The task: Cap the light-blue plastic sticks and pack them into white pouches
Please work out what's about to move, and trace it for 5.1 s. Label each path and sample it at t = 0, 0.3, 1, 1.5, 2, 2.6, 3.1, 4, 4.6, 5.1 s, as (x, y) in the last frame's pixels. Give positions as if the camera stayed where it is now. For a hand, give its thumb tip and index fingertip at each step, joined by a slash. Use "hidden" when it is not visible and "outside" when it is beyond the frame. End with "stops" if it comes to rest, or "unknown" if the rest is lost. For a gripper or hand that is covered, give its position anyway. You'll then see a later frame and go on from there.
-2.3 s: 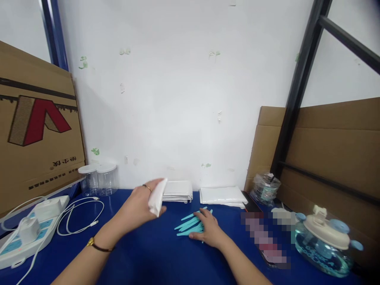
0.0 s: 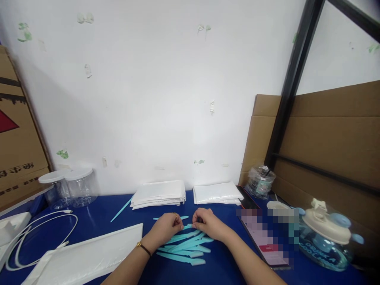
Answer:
light-blue plastic stick: (184, 227) (175, 219) hidden hidden hidden hidden hidden hidden hidden hidden
light-blue plastic stick: hidden hidden hidden (183, 235) (184, 224) hidden hidden hidden hidden hidden
light-blue plastic stick: hidden hidden hidden hidden hidden (183, 237) (177, 221) hidden hidden hidden
clear plastic cap: hidden hidden hidden hidden hidden (202, 235) (205, 221) hidden hidden hidden
left hand: (182, 226)/(181, 228) (172, 219)/(173, 218) (175, 223)/(172, 223) (181, 235)/(179, 235) (178, 221)/(176, 225) (182, 232)/(180, 228) (173, 224)/(173, 221) (180, 226)/(177, 230) (183, 242)/(182, 243) (181, 251)/(179, 243)
right hand: (194, 225)/(195, 225) (205, 217)/(205, 216) (202, 220)/(205, 223) (199, 236)/(201, 232) (203, 227)/(206, 227) (203, 240)/(205, 235) (209, 224)/(210, 222) (210, 228)/(210, 228) (206, 245)/(204, 242) (200, 248)/(201, 240)

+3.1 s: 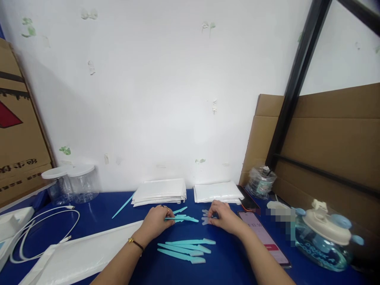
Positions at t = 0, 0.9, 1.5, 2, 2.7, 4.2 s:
light-blue plastic stick: (182, 256) (182, 256) (182, 256) (182, 256) (183, 259) (196, 256)
left hand: (174, 222)/(174, 219) (181, 224)/(178, 227) (184, 240)/(183, 241) (182, 248)/(180, 240) (183, 261)/(182, 244) (193, 254)/(185, 219)
right hand: (209, 223)/(210, 221) (210, 227)/(211, 226) (206, 243)/(205, 240) (201, 246)/(202, 238) (206, 231)/(208, 230) (204, 220)/(201, 206)

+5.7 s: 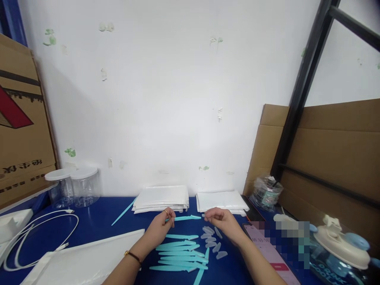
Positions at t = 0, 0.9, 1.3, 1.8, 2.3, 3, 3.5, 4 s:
light-blue plastic stick: hidden hidden (179, 236) (180, 236) (181, 232) (183, 227) (185, 228) (180, 224)
clear plastic cap: (204, 215) (200, 220) (190, 222) (190, 222) (190, 222) hidden hidden hidden
clear plastic cap: hidden hidden (217, 232) (218, 230) (209, 220) (201, 223) (200, 223) (202, 217)
left hand: (174, 219)/(174, 220) (176, 223)/(177, 224) (172, 228)/(174, 220) (176, 234)/(176, 235) (172, 232)/(176, 234) (177, 230)/(180, 230) (181, 231)/(181, 231) (177, 227)/(177, 229)
right hand: (208, 218)/(207, 217) (201, 222)/(201, 219) (219, 229)/(220, 230) (222, 235)/(220, 234) (212, 218)/(214, 218) (203, 222)/(206, 222) (204, 224)/(203, 222) (208, 214)/(207, 217)

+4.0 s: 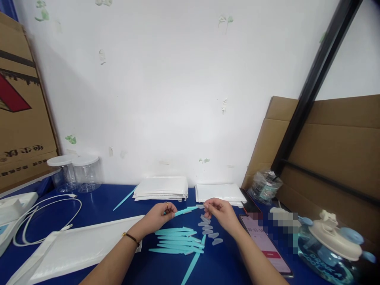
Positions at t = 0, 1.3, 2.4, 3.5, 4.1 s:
light-blue plastic stick: hidden (176, 219) (174, 212) hidden hidden
left hand: (175, 214)/(175, 216) (173, 220)/(173, 221) (170, 214)/(172, 214) (174, 221)/(175, 225) (175, 214)/(176, 219)
right hand: (206, 204)/(204, 207) (208, 211)/(207, 214) (207, 212)/(205, 213) (202, 219)/(204, 219) (198, 218)/(197, 217)

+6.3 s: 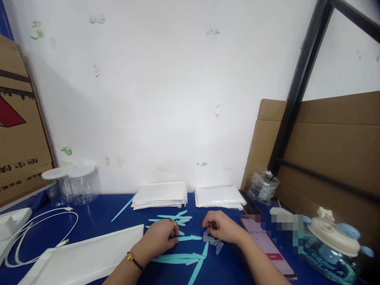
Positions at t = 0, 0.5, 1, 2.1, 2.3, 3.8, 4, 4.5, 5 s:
light-blue plastic stick: (181, 238) (179, 232) (180, 229) hidden hidden hidden hidden hidden hidden
light-blue plastic stick: hidden hidden hidden (178, 255) (184, 255) (186, 238) (180, 232) (182, 233) (183, 230)
clear plastic cap: (206, 232) (199, 227) (198, 227) hidden hidden hidden hidden hidden hidden
clear plastic cap: hidden hidden hidden (203, 229) (203, 230) (191, 233) (201, 230) (194, 232) hidden
left hand: (175, 240)/(177, 239) (173, 233)/(173, 234) (173, 231)/(173, 231) (177, 238)/(176, 236) (181, 254)/(180, 244) (181, 237)/(182, 239) (176, 233)/(177, 234) (178, 233)/(179, 235) (178, 230)/(178, 233)
right hand: (212, 230)/(203, 230) (207, 228)/(203, 231) (206, 227)/(202, 231) (210, 230)/(206, 232) (210, 230)/(206, 231) (199, 232)/(195, 236) (206, 228)/(203, 232) (198, 229)/(194, 230) (254, 169)/(255, 175)

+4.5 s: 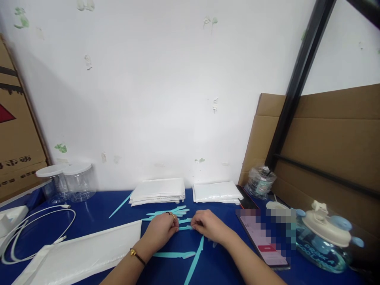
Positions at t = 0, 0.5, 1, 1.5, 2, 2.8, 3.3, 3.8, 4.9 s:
light-blue plastic stick: (195, 260) (195, 260) (195, 260) (195, 260) (195, 260) (195, 260) (195, 260) (195, 260) (190, 242)
light-blue plastic stick: (170, 255) (170, 255) (170, 255) (170, 255) (176, 237) (176, 217) (178, 221) (177, 221) hidden
clear plastic cap: (213, 237) (213, 237) (213, 237) (213, 237) (211, 235) (198, 211) (192, 218) (191, 218) hidden
clear plastic cap: (215, 244) (215, 244) (215, 244) (215, 244) (215, 244) (215, 244) (215, 244) (216, 244) (203, 238)
left hand: (176, 228)/(177, 230) (176, 225)/(176, 228) (176, 225)/(176, 228) (176, 230)/(176, 225) (174, 239)/(173, 238) (180, 216)/(176, 223) (181, 219)/(178, 225) (180, 227)/(179, 222) (186, 244)/(188, 245)
right hand: (195, 224)/(192, 225) (250, 164)/(250, 170) (252, 170)/(252, 176) (224, 178)/(224, 194) (213, 239)/(214, 234) (203, 211)/(201, 210) (196, 219)/(194, 219) (218, 246)/(214, 237) (206, 242)/(204, 239)

